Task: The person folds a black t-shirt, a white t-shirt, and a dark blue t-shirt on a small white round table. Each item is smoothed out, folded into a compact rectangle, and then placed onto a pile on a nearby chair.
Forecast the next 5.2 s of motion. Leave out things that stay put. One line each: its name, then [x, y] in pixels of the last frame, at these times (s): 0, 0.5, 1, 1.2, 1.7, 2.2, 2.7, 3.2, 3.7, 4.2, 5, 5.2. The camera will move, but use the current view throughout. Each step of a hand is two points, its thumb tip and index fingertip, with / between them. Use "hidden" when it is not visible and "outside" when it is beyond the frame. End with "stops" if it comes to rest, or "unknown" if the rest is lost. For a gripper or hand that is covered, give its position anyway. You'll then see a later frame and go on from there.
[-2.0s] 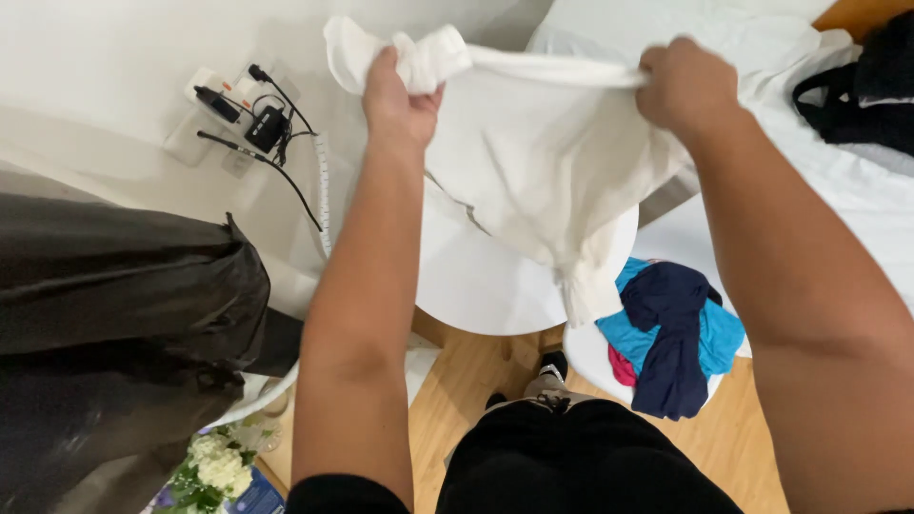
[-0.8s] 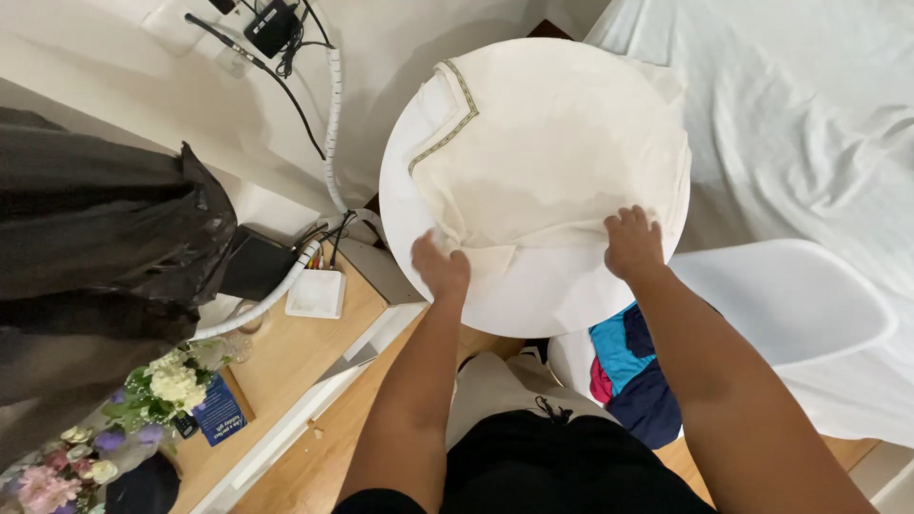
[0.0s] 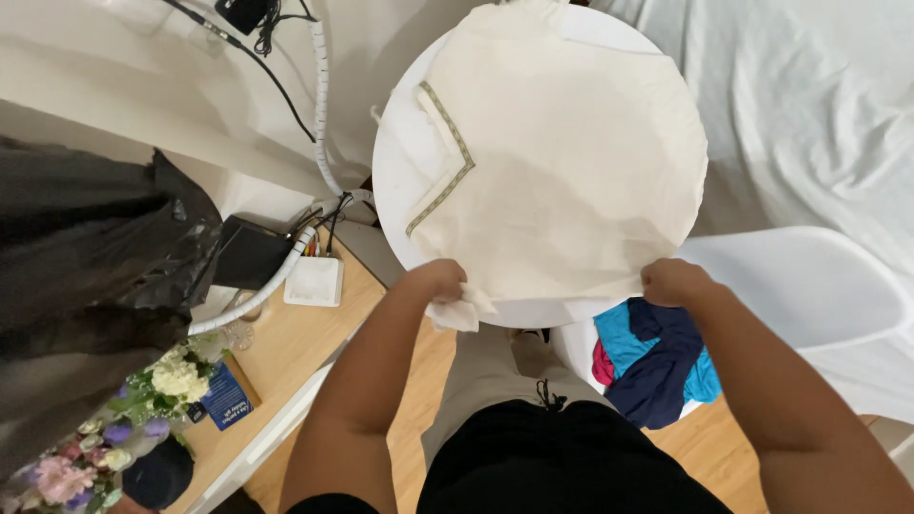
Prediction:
cream white t-shirt: [557, 168] [564, 141] [563, 157] [553, 178] [551, 143] [518, 183] [529, 152] [544, 172] [535, 193] [540, 204] [548, 230] [549, 245]
left hand: [451, 295]/[461, 287] [470, 85]/[452, 66] [462, 224]/[465, 211] [463, 250]/[464, 240] [464, 157]/[445, 136] [460, 117]/[458, 124] [442, 201]/[462, 186] [477, 239]/[479, 215] [460, 187]/[460, 177] [460, 124]/[449, 123] [446, 245]/[451, 241] [442, 276]/[446, 276]
right hand: [653, 290]/[649, 288] [696, 167]/[695, 166] [615, 243]/[619, 218] [611, 262]/[615, 236] [512, 159]/[517, 156] [521, 158]/[529, 159] [535, 189]/[529, 178] [559, 235]/[550, 208] [560, 199]/[555, 188] [562, 153]/[564, 141] [681, 243]/[675, 230] [669, 275]/[662, 261]

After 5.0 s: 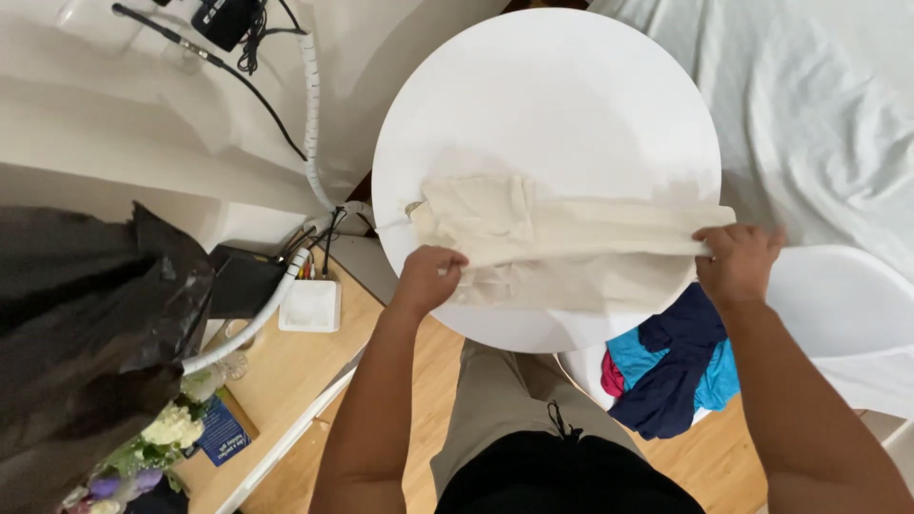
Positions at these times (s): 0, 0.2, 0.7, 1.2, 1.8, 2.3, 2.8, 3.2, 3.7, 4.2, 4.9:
cream white t-shirt: [564, 246] [564, 261] [558, 260] [565, 181] [551, 201] [544, 209] [547, 181] [546, 185] [540, 231] [540, 198] [537, 252]
left hand: [458, 266]/[463, 261] [453, 298]/[456, 296] [529, 290]/[484, 263] [542, 173]/[531, 154] [539, 363]/[536, 321] [520, 350]/[532, 335] [523, 209]/[510, 192] [527, 303]/[527, 267] [514, 297]/[517, 290] [505, 182]/[467, 155] [508, 269]/[469, 231]
right hand: [704, 258]/[699, 244] [690, 291]/[682, 276] [638, 277]/[625, 255] [585, 299]/[588, 272] [550, 355]/[550, 319] [562, 360]/[555, 342] [578, 225]/[588, 210] [556, 296]/[557, 264] [572, 300]/[567, 287] [582, 174]/[613, 147] [565, 260]/[566, 263]

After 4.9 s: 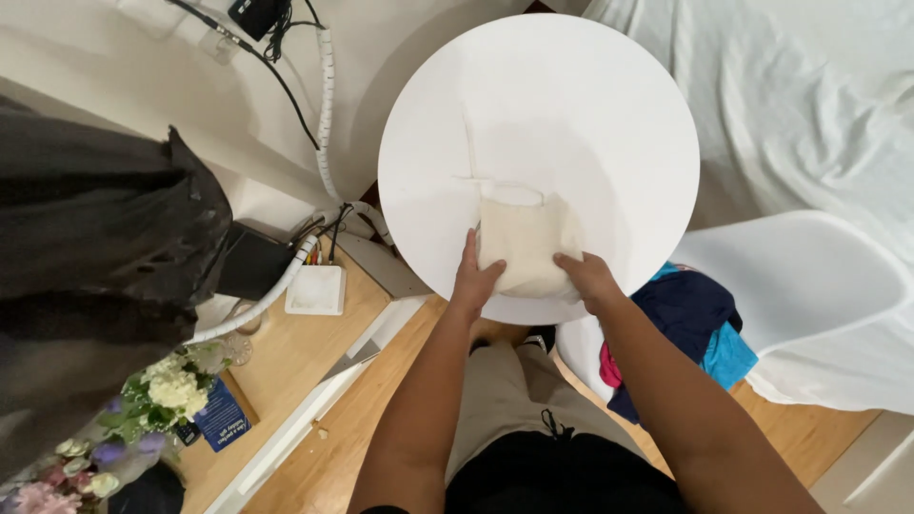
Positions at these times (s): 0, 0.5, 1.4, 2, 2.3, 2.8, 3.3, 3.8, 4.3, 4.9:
cream white t-shirt: [528, 247] [574, 345] outside outside outside outside outside outside hidden hidden
left hand: [502, 263]/[466, 232] [523, 350]/[532, 307] outside outside outside outside outside outside [814, 411]/[821, 396] [648, 369]/[658, 350]
right hand: [555, 255]/[558, 261] [614, 343]/[606, 328] outside outside outside outside outside outside [871, 445]/[903, 421] [672, 366]/[672, 358]

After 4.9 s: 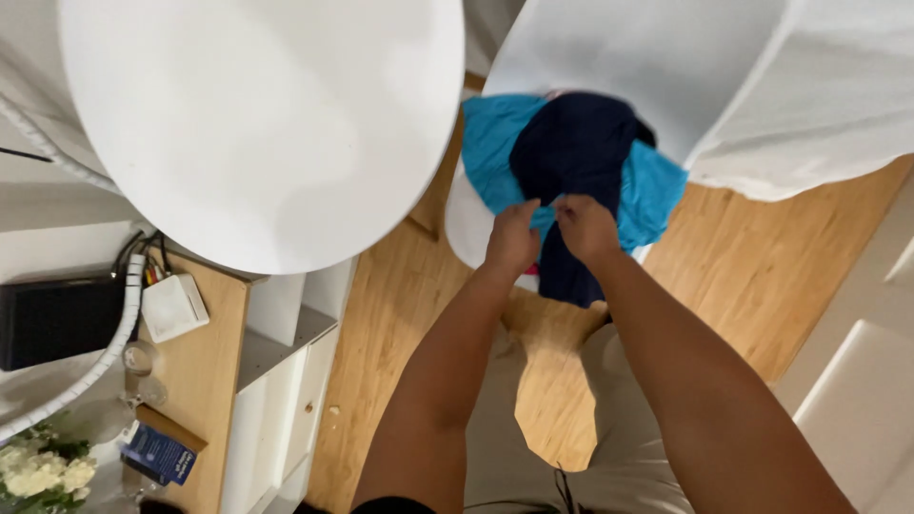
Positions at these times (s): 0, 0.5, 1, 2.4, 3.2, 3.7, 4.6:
navy t-shirt with red flower: [576, 171] [567, 151] [602, 210] [435, 111] [190, 18] [286, 56] [251, 30]
left hand: [533, 230]/[536, 202] [515, 206]/[514, 163] [604, 207]/[599, 171] [116, 288]/[108, 262] [153, 167]/[145, 171] [259, 144]/[243, 105] [262, 156]/[243, 112]
right hand: [557, 212]/[557, 203] [529, 191]/[535, 180] [668, 161]/[647, 151] outside [72, 73]/outside outside outside

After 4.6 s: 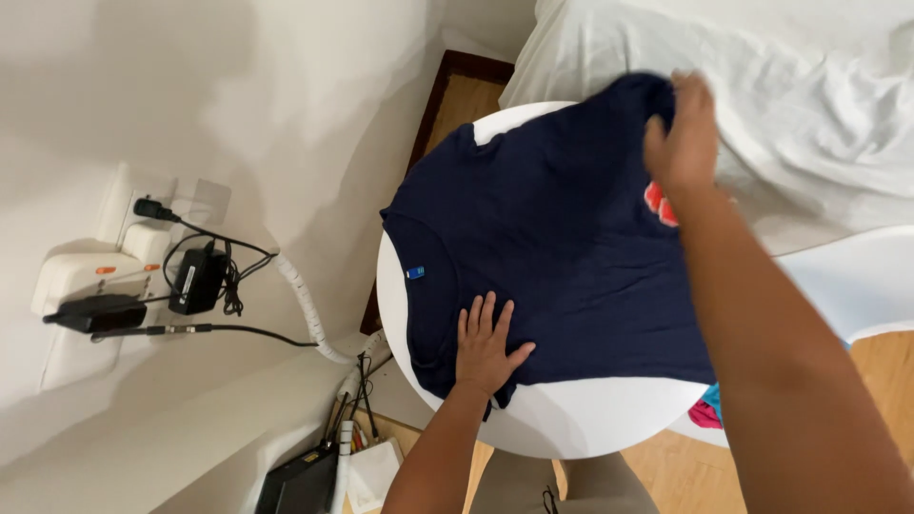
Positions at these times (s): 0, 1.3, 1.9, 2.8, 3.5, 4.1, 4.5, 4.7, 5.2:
navy t-shirt with red flower: [557, 250] [590, 274] [596, 281] [580, 256] [579, 280] [587, 306] [583, 307] [593, 300] [592, 307]
left hand: [533, 344]/[508, 301] [507, 407]/[507, 397] [487, 440]/[500, 426] [540, 337]/[514, 308] [439, 248]/[416, 229] [438, 334]/[434, 322] [538, 335]/[515, 305] [544, 334]/[510, 297] [514, 306]/[498, 287]
right hand: [658, 118]/[675, 78] [634, 377]/[623, 351] [816, 378]/[794, 353] [595, 300]/[606, 260] [485, 240]/[495, 222] [508, 314]/[505, 301] [549, 313]/[543, 289] [550, 309]/[545, 276] [562, 263]/[558, 243]

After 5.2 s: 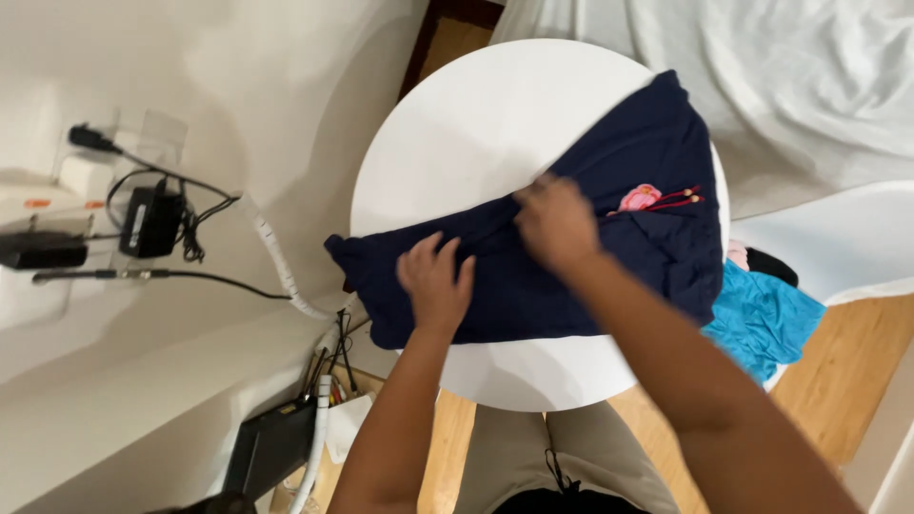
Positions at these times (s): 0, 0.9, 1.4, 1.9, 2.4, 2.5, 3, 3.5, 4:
navy t-shirt with red flower: [550, 264] [572, 252] [562, 255] [548, 254] [551, 250] [551, 233] [545, 221] [537, 228] [535, 245]
left hand: [470, 260]/[454, 239] [574, 174]/[574, 156] [556, 265]/[565, 253] [486, 268]/[481, 250] [560, 230]/[504, 201] [570, 219]/[521, 177] [578, 270]/[580, 201] [554, 347]/[507, 334] [547, 378]/[514, 355]
right hand: [522, 218]/[520, 196] [710, 119]/[705, 107] [733, 244]/[719, 234] [648, 240]/[641, 209] [666, 260]/[668, 228] [667, 275]/[672, 240] [614, 355]/[619, 329] [647, 328]/[667, 326] [616, 345]/[626, 342]

